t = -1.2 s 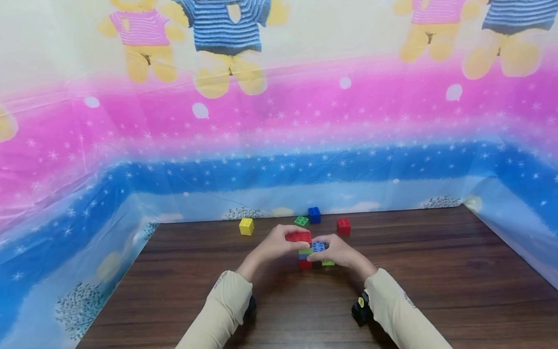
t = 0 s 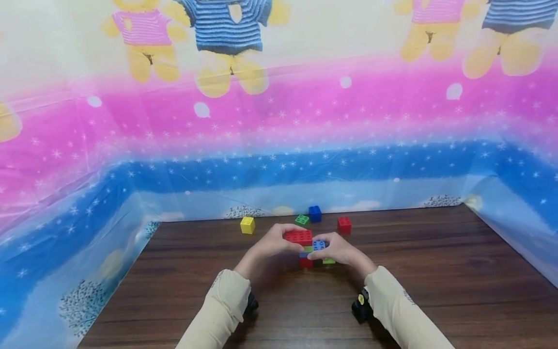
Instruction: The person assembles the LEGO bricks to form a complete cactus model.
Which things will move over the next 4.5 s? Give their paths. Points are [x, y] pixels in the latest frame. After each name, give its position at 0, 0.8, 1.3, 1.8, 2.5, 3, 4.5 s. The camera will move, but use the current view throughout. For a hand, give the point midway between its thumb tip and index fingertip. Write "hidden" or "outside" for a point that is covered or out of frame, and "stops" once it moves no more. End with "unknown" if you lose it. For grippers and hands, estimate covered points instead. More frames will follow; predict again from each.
yellow square brick: [248, 225] [248, 224] [248, 223] [247, 223] [251, 231] [249, 233] [265, 226]
left hand: [299, 237] [264, 226] [249, 216] [246, 219] [248, 225] [247, 230] [268, 225]

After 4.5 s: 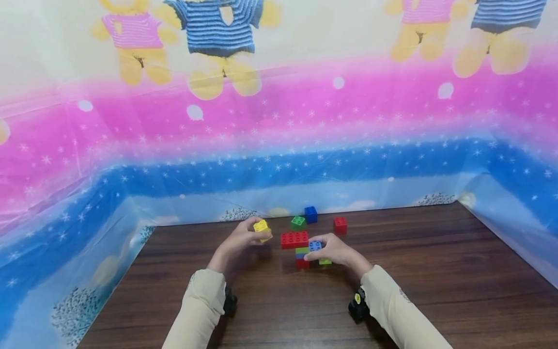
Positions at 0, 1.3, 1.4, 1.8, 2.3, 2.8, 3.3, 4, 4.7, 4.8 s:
yellow square brick: [261, 228] [275, 231] stops
left hand: [264, 227] [277, 230] [277, 230] [278, 229] [280, 229] stops

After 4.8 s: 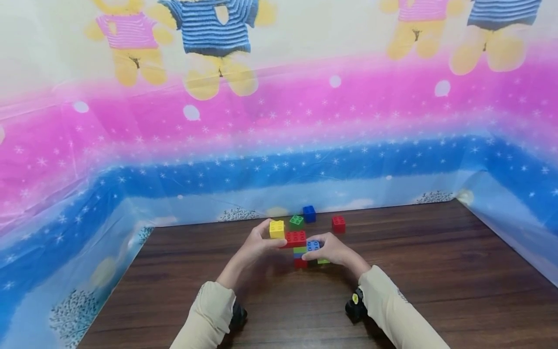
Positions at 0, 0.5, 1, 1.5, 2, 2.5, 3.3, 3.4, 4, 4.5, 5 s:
right hand: [297, 246] [298, 245] [298, 246] [297, 245] [297, 245] [299, 246] [312, 242] [314, 242] [315, 252] stops

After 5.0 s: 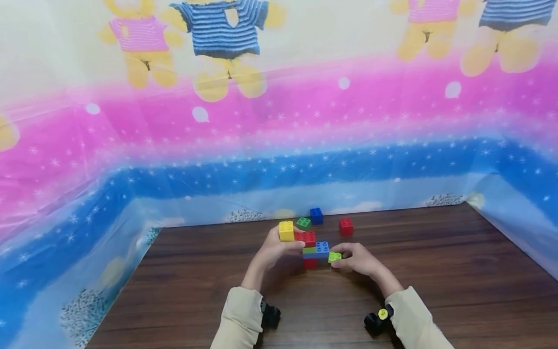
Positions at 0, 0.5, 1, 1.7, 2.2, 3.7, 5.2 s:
flat lime green brick: [335, 257] [342, 240] [334, 241] [329, 245] stops
right hand: [323, 252] [331, 237] [324, 233] [317, 235] stops

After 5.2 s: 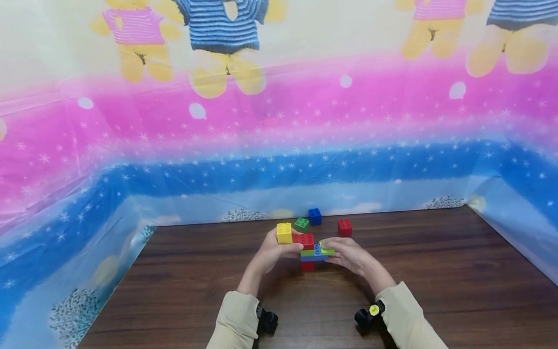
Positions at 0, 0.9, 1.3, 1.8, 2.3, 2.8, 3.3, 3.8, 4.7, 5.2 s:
right hand: [315, 239] [331, 213] [344, 212] [337, 217] [337, 221] [336, 222] [340, 221] [343, 219] [329, 220] [328, 220]

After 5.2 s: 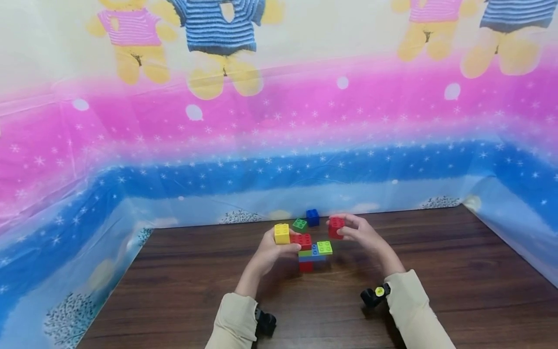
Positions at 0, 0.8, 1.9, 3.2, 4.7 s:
red square brick: [337, 227] [331, 234] [329, 235] [330, 235] [327, 238]
right hand: [326, 221] [320, 229] [317, 231] [318, 234] [315, 226]

